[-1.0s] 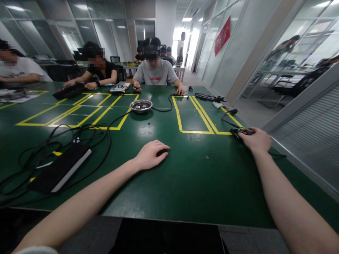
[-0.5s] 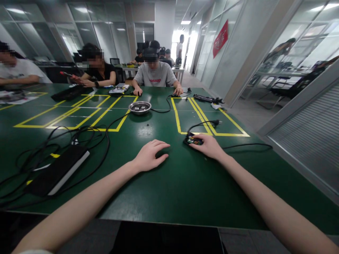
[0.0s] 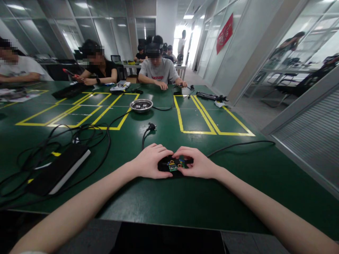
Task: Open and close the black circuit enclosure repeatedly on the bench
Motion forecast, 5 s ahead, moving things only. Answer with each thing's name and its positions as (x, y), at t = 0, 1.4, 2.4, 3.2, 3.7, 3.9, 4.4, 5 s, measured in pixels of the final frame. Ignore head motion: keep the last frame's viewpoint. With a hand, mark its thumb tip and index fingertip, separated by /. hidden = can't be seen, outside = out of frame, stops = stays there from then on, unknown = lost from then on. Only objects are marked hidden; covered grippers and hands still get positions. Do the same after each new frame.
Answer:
black plastic enclosure lid: (166, 159) (169, 148) (169, 148) (170, 148) (173, 154) (173, 154) (174, 156) (173, 158)
left hand: (173, 177)/(174, 158) (161, 163)/(159, 162) (159, 166)/(156, 166) (164, 157)/(157, 161) (137, 144)/(123, 135) (123, 140)/(107, 134) (173, 175)/(170, 150) (169, 170)/(170, 155)
right hand: (178, 169)/(172, 161) (185, 161)/(185, 162) (181, 162)/(183, 165) (173, 150)/(169, 143) (176, 155)/(172, 153) (176, 155)/(174, 154) (179, 159)/(177, 156) (175, 165)/(170, 157)

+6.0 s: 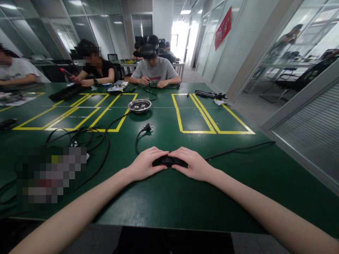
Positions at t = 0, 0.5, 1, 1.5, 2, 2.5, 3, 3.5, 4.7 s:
black plastic enclosure lid: (170, 160) (171, 159) (172, 159) (170, 160) (173, 160) (167, 159) (172, 160) (173, 158) (237, 118)
black plastic enclosure base: (170, 164) (172, 164) (172, 165) (170, 165) (173, 165) (167, 165) (172, 165) (173, 164) (236, 122)
left hand: (167, 168)/(170, 154) (161, 159)/(152, 154) (159, 160)/(153, 152) (166, 168)/(170, 156) (169, 166)/(170, 159) (173, 165)/(168, 159) (171, 166)/(167, 159) (171, 162)/(167, 157) (168, 161)/(170, 160)
right hand: (172, 166)/(166, 158) (172, 167)/(165, 158) (172, 167)/(165, 158) (174, 168)/(166, 158) (174, 166)/(170, 159) (175, 166)/(168, 159) (172, 166)/(173, 159) (173, 168)/(168, 156) (231, 121)/(237, 118)

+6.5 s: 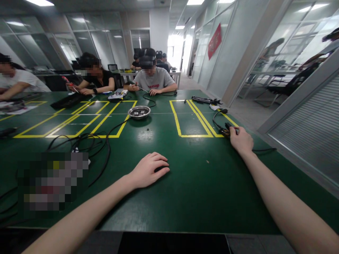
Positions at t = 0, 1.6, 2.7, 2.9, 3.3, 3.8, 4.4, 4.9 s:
left hand: (169, 170)/(169, 169) (170, 173)/(170, 169) (170, 180)/(171, 163) (170, 180)/(169, 167) (172, 184)/(172, 163) (168, 172)/(167, 163) (164, 165)/(163, 165) (163, 164)/(163, 164)

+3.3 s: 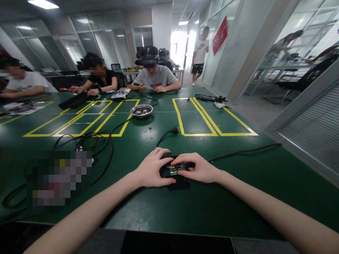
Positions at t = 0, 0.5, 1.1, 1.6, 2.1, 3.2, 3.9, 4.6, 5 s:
green circuit board with power cord: (177, 169) (176, 168) (174, 164) (173, 163) (173, 162) (173, 160) (173, 158) (174, 167) (176, 162)
left hand: (175, 183)/(175, 162) (171, 171)/(170, 163) (167, 164)/(166, 164) (166, 163)/(165, 163) (166, 161)/(166, 162) (165, 160)/(166, 159) (164, 157)/(165, 158) (164, 158)/(152, 167) (165, 153)/(157, 164)
right hand: (178, 173)/(172, 167) (177, 176)/(170, 164) (172, 174)/(171, 158) (170, 171)/(172, 160) (170, 168)/(168, 153) (181, 168)/(182, 158) (185, 152)/(189, 159) (186, 161)/(195, 169) (188, 155)/(196, 162)

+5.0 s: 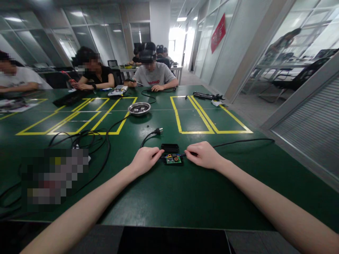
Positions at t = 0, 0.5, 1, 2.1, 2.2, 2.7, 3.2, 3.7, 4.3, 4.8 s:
black plastic enclosure lid: (170, 148) (170, 148) (170, 148) (171, 147) (171, 146) (171, 147) (172, 147) (175, 148) (174, 155) (175, 157)
left hand: (163, 151)/(154, 161) (164, 152)/(156, 162) (165, 155)/(160, 161) (160, 150)/(155, 158) (159, 150)/(155, 158) (162, 153)/(157, 157) (163, 154)/(165, 152) (166, 166)/(169, 155) (166, 167)/(167, 153) (165, 167)/(167, 158)
right hand: (185, 152)/(192, 159) (185, 155)/(189, 161) (184, 156)/(183, 161) (181, 150)/(177, 148) (181, 150)/(177, 149) (180, 149)/(176, 147) (180, 149)/(173, 146) (180, 152)/(177, 148) (182, 161)/(179, 155) (180, 166)/(181, 160)

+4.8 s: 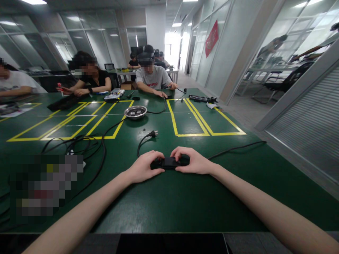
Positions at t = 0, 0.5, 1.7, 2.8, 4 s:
black plastic enclosure lid: (169, 162) (169, 162) (169, 162) (164, 161) (163, 162)
black plastic enclosure base: (169, 167) (169, 167) (169, 166) (165, 165) (163, 165)
left hand: (162, 171)/(164, 161) (163, 168)/(164, 162) (164, 168)/(167, 159) (167, 164)/(165, 162) (168, 166)/(166, 159)
right hand: (177, 169)/(177, 163) (177, 171)/(168, 159) (174, 167)/(166, 157) (171, 164)/(162, 157) (171, 171)/(160, 159)

